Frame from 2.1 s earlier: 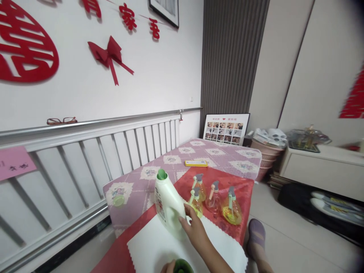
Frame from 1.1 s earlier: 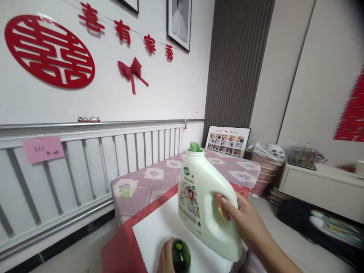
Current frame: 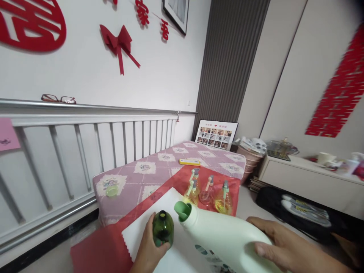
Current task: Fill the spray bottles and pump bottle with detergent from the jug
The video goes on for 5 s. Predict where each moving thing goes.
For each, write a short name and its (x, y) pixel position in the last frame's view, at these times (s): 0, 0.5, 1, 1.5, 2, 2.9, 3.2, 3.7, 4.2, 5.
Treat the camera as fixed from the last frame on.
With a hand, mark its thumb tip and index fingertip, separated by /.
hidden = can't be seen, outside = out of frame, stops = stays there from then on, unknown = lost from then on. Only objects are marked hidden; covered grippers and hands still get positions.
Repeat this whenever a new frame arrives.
pale green detergent jug: (233, 244) (219, 231) (218, 229) (216, 227) (215, 226) (212, 221) stops
left hand: (163, 243)/(153, 214) (161, 249)/(154, 216) stops
right hand: (247, 243)/(240, 241) (217, 219)/(220, 220) unknown

